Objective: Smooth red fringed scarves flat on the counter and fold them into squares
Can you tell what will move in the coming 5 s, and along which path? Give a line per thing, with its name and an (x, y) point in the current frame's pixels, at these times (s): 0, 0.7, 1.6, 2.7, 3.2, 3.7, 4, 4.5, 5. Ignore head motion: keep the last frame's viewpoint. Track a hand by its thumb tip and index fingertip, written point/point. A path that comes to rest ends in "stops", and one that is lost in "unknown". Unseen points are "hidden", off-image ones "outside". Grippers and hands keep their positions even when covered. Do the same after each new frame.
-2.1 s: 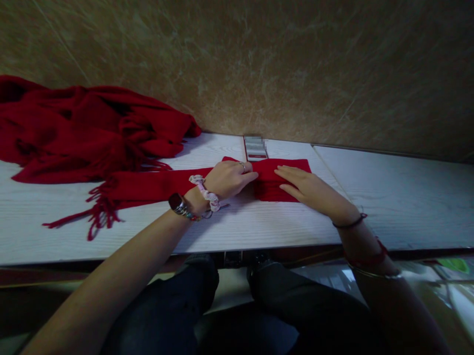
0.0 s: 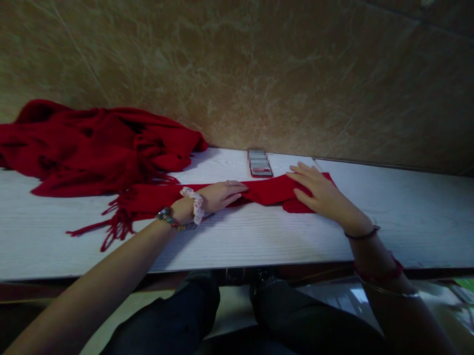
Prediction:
left hand: (239, 195)/(249, 192) (220, 195)/(238, 188) (216, 199)/(237, 192) (215, 208)/(226, 197) (195, 199)/(216, 186) (261, 193)/(264, 192) (260, 196)/(263, 194) (262, 196)/(262, 196) (257, 199)/(258, 197)
right hand: (294, 191)/(283, 177) (283, 196)/(274, 191) (284, 194)/(278, 195) (287, 205)/(276, 199) (289, 197)/(278, 191) (291, 194)/(284, 191) (293, 194)/(286, 196) (293, 195)/(286, 198) (292, 197)/(285, 194)

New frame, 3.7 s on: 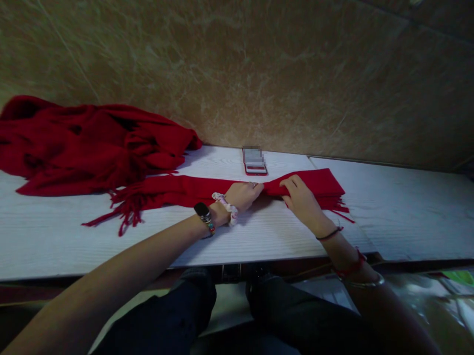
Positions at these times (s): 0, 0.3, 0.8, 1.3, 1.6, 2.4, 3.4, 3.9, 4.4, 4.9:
red fringed scarf strip: (233, 187) (231, 186) (234, 186) (234, 187) (235, 186) (241, 192) (246, 190) stops
left hand: (255, 191)/(258, 190) (254, 194)/(257, 192) (255, 194)/(256, 194) (251, 197)/(252, 195) (250, 199)/(254, 195) (228, 198)/(236, 197) (236, 197)/(240, 196) (238, 195)/(242, 192) (236, 200)/(235, 199) (233, 199)/(233, 200)
right hand: (284, 191)/(277, 188) (287, 191)/(280, 194) (286, 192)/(280, 195) (285, 195)/(278, 191) (275, 199)/(268, 197) (272, 204)/(262, 200) (259, 201)/(256, 203) stops

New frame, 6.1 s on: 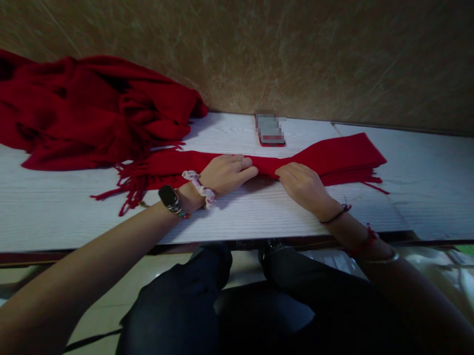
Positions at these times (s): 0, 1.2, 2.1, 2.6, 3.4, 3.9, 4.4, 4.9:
left hand: (250, 171)/(249, 174) (240, 166)/(242, 168) (241, 174)/(244, 172) (241, 163)/(243, 164) (174, 179)/(188, 169) (199, 177)/(208, 178) (191, 175)/(194, 176) (176, 167)/(192, 166)

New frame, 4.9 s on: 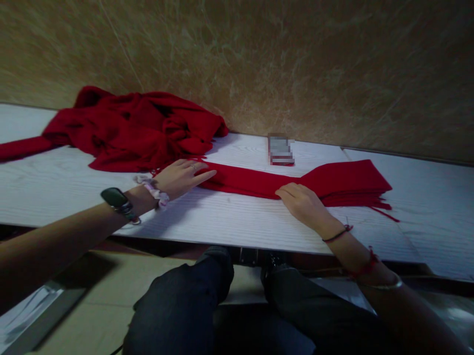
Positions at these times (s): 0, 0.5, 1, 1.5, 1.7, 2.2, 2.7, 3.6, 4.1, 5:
left hand: (197, 177)/(210, 177) (188, 172)/(198, 176) (193, 182)/(201, 175) (196, 171)/(200, 175) (188, 176)/(195, 178) (179, 181)/(188, 185) (173, 178)/(181, 175) (171, 185)/(181, 184) (152, 177)/(166, 174) (151, 180)/(167, 179)

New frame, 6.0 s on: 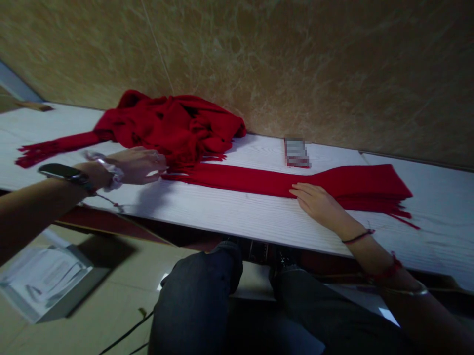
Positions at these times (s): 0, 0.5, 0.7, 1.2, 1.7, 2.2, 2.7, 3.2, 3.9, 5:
left hand: (164, 170)/(166, 171) (175, 174)/(175, 176) (177, 167)/(179, 167) (173, 167)/(178, 169) (186, 166)/(193, 170) (180, 167)/(190, 171) (167, 165)/(176, 170) (161, 164)/(170, 168) (187, 181)/(200, 174) (225, 177)/(230, 169)
right hand: (299, 198)/(289, 192) (299, 199)/(289, 192) (298, 199)/(289, 192) (298, 199)/(289, 192) (298, 199)/(290, 192) (299, 199)/(289, 193) (299, 199)/(289, 193) (299, 199)/(290, 192) (299, 199)/(289, 192) (230, 183)/(231, 170)

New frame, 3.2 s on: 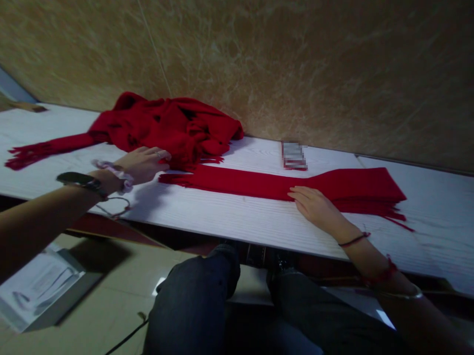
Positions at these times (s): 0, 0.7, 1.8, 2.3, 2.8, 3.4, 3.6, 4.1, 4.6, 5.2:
left hand: (158, 167)/(167, 171) (184, 184)/(197, 177) (222, 179)/(228, 171) (228, 182)/(230, 168) (236, 185)/(240, 173) (229, 184)/(226, 170) (225, 183)/(223, 168) (197, 181)/(202, 171) (185, 184)/(194, 184) (185, 183)/(187, 184)
right hand: (296, 202)/(287, 195) (297, 202)/(287, 195) (228, 186)/(229, 173) (281, 188)/(286, 175) (284, 189)/(287, 176) (273, 194)/(272, 179) (271, 191)/(270, 176) (251, 194)/(249, 179) stops

